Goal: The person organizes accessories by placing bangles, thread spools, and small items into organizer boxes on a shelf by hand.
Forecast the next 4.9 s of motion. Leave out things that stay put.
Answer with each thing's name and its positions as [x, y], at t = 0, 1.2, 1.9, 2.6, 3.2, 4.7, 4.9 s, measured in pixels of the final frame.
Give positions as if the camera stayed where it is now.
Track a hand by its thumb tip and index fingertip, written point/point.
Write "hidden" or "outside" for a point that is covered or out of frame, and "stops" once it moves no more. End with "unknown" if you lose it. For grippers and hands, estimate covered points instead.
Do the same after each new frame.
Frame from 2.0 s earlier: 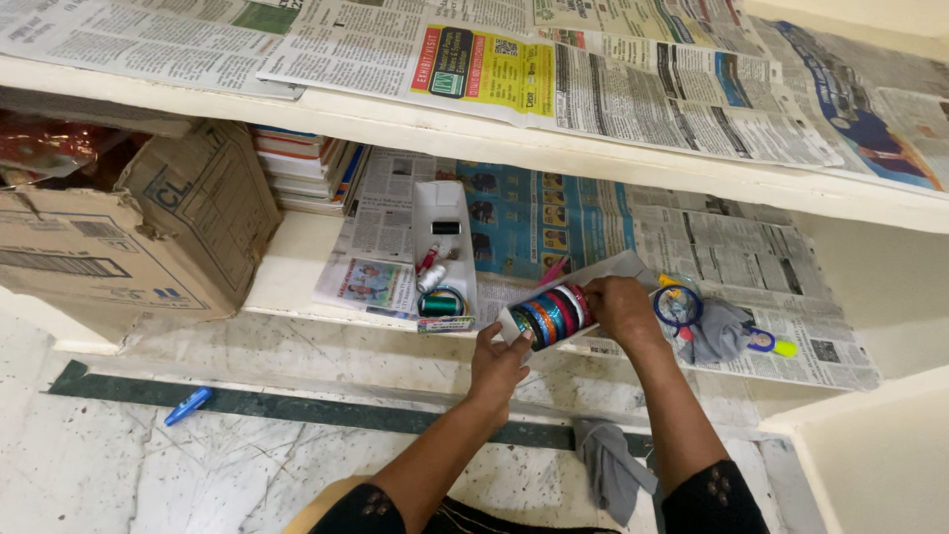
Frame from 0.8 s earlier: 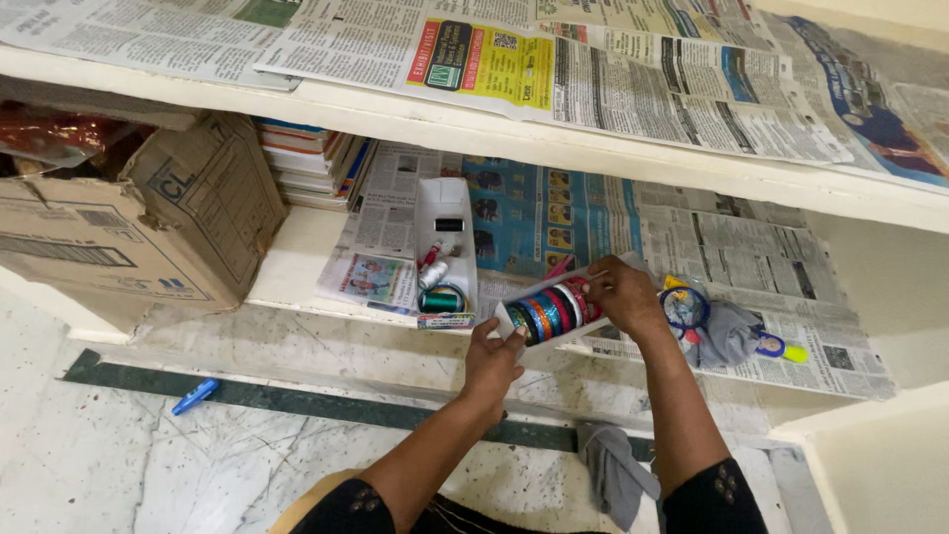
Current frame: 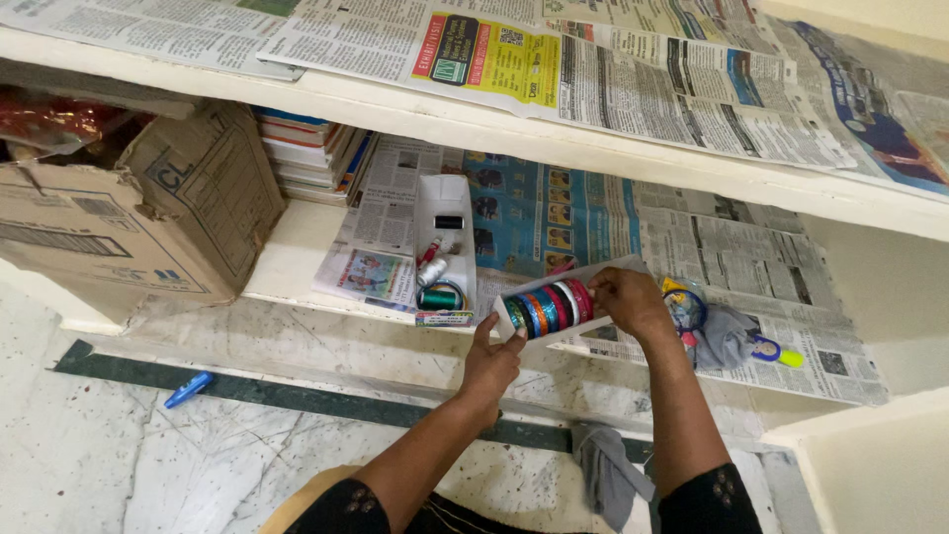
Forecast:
white box of bangles: [568, 303] [575, 294] [584, 292] stops
white thread spool: [432, 271] [418, 263] [563, 305] [527, 319] [545, 342] [546, 346] [585, 321]
left hand: [524, 333]/[495, 319] [510, 327]/[493, 317] [543, 338]/[520, 293] [510, 318]/[511, 305] [543, 357]/[537, 338] [541, 364]/[533, 348] [540, 364]/[538, 330]
right hand: [598, 290]/[593, 286] [412, 279]/[419, 255] [589, 295]/[565, 299] [573, 326]/[556, 340] [556, 319]/[548, 328] [550, 343]/[539, 340] [573, 340]/[571, 320]

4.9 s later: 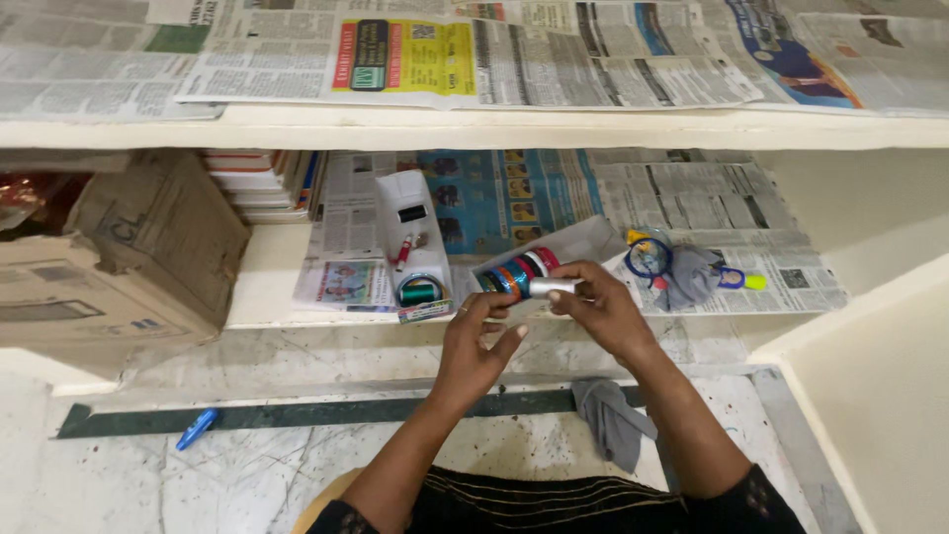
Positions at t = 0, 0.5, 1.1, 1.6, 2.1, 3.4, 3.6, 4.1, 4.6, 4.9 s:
white box of bangles: [546, 261] [546, 261] [544, 261] [538, 258] [547, 261] [543, 259] [543, 260] [541, 261] [563, 248] [563, 248]
white thread spool: [553, 286] [544, 285] [560, 236] [557, 244] [557, 244] hidden hidden hidden hidden hidden
blue bottle with yellow-green cap: [740, 279] [740, 279] [740, 279] [740, 279] [733, 269] [581, 220] [581, 218] [559, 233] stops
left hand: [521, 334]/[514, 303] [522, 322]/[519, 288] [543, 351]/[538, 320] [537, 350]/[530, 320] [540, 341]/[534, 309] [532, 348]/[520, 316] [533, 349]/[521, 316] [531, 349]/[521, 316] [540, 352]/[531, 338] [545, 377]/[530, 372]
right hand: [549, 306]/[545, 287] [551, 300]/[546, 277] [565, 244]/[565, 227] [592, 239]/[595, 221] [734, 277]/[729, 259] [582, 225]/[587, 206] [579, 222]/[586, 201] [572, 236]/[563, 210] [498, 226]/[492, 215] [399, 252]/[390, 256]

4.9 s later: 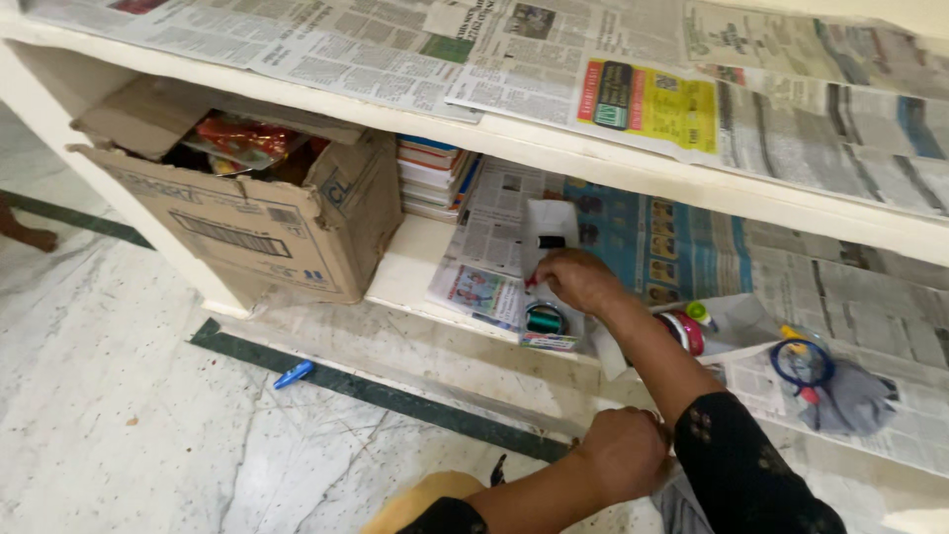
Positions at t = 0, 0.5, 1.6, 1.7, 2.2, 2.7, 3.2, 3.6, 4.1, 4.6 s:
red thread spool: [534, 277] [572, 255] [667, 305] [673, 318] [657, 309] [667, 354] [680, 367] [664, 358] [659, 348] [690, 353]
left hand: [670, 462]/[651, 450] [652, 456]/[641, 445] [655, 317]/[661, 317] [661, 325]/[665, 326] [648, 324]/[649, 315] [662, 357]/[665, 346] [657, 357]/[661, 355] [671, 365]/[664, 365] [675, 348]/[675, 350] [685, 355]/[666, 356]
right hand: [549, 282]/[538, 282] [569, 262]/[561, 244] [713, 365]/[717, 330] [721, 366]/[726, 316] [669, 364]/[648, 358] [699, 381]/[703, 373] [699, 362]/[680, 362] [687, 385]/[687, 372] [683, 355]/[676, 346] [712, 366]/[715, 350]

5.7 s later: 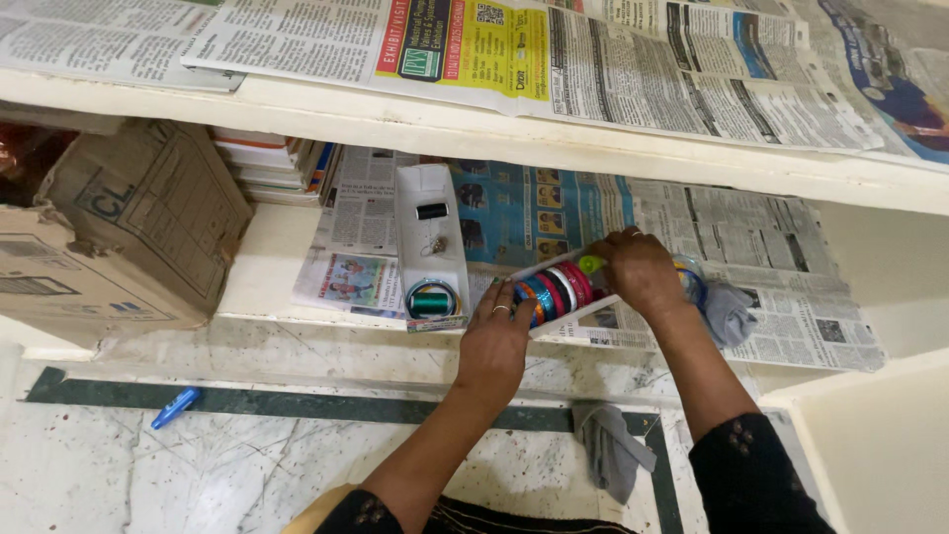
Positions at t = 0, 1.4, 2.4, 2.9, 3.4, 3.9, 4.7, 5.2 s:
white box of bangles: [571, 289] [591, 289] stops
black thread spool: [432, 211] [539, 282] [564, 309] [547, 305] [582, 343] [578, 340] [576, 342] [570, 341]
left hand: [517, 331]/[527, 301] [498, 306]/[498, 267] [536, 309]/[542, 318] [527, 305]/[532, 307] [571, 361]/[576, 339] [570, 351]/[572, 327] [569, 354]/[577, 332] [557, 352]/[566, 324]
right hand: [601, 276]/[590, 254] [540, 296]/[535, 263] [568, 355]/[587, 291] [551, 364]/[549, 354] [586, 352]/[578, 347] [586, 369]/[578, 369] [585, 354]/[573, 361] [619, 328]/[589, 327]

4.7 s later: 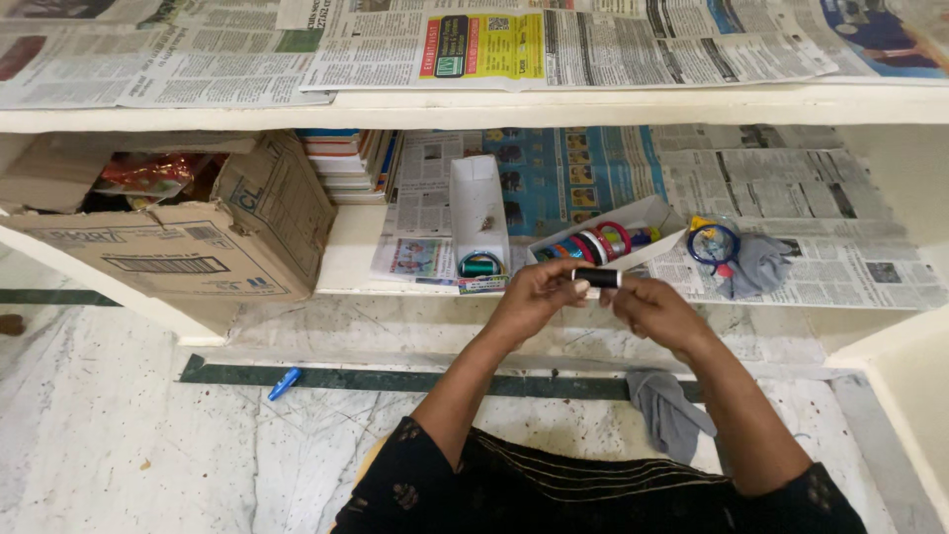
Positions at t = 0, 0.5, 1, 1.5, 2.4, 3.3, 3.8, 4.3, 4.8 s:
white box of bangles: [608, 242] [608, 242] [600, 240] [582, 245] [586, 240] [591, 227] [584, 229] [557, 216] [514, 209]
black thread spool: [596, 277] [590, 277] [659, 214] hidden hidden [623, 214] [623, 214] hidden hidden
small clear packet of trinkets: [486, 224] [486, 224] [486, 224] [486, 224] [559, 198] [606, 256] [665, 211] hidden hidden
left hand: [591, 289]/[598, 272] [583, 291]/[589, 267] [569, 303]/[564, 257] [555, 297]/[561, 264] [566, 299]/[562, 264] [579, 259]/[588, 250] [572, 291]/[567, 262] [573, 296]/[564, 261] [570, 300]/[557, 255]
right hand: [611, 296]/[601, 304] [638, 269]/[612, 272] [671, 222]/[668, 200] [596, 195]/[592, 188] [565, 184]/[565, 182] [605, 252]/[599, 251] [667, 203]/[669, 197] [546, 202]/[547, 199] [534, 196]/[546, 196]

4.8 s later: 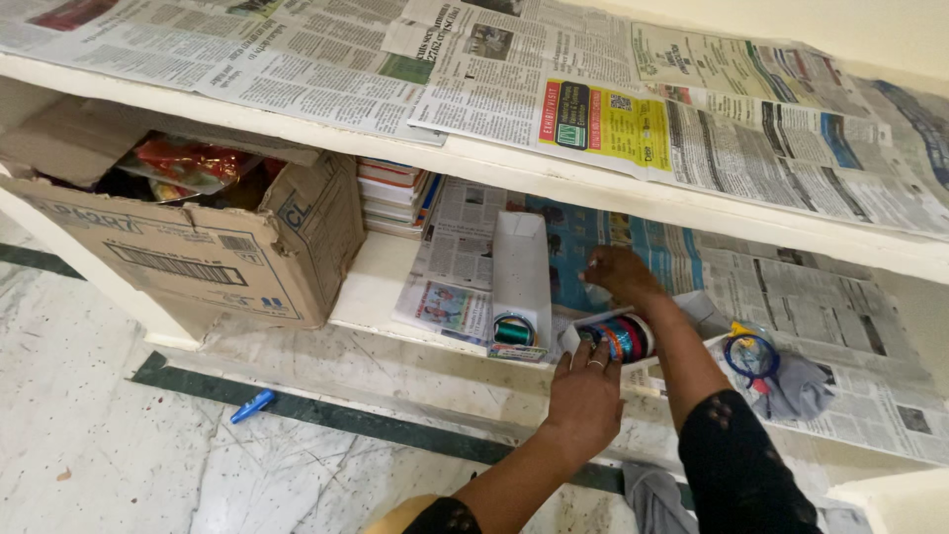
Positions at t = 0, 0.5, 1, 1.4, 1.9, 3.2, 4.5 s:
white box of bangles: [641, 329] [757, 363] [757, 363] [757, 363] [679, 344] [648, 338] [684, 340]
small clear zip pouch: [595, 285] [624, 339] [638, 325] [638, 326] [709, 312] hidden hidden
thin blue and yellow bangles: [513, 329] [513, 329] [513, 329] [513, 329] [513, 329] [518, 297] [635, 332]
green thread spool: [512, 334] [512, 334] [512, 334] [512, 334] [512, 334] [507, 317] [544, 325]
left hand: [617, 404]/[611, 351] [615, 349]/[613, 324] [623, 350]/[614, 326] [629, 353]/[618, 331] [624, 398]/[619, 359] [616, 409]/[609, 352] [617, 340]/[627, 342]
right hand: [584, 277]/[596, 278] [625, 363]/[623, 333] [657, 322]/[656, 307] [652, 331]/[648, 316] [721, 292]/[718, 293] [529, 284]/[522, 275] [729, 312]/[730, 305]

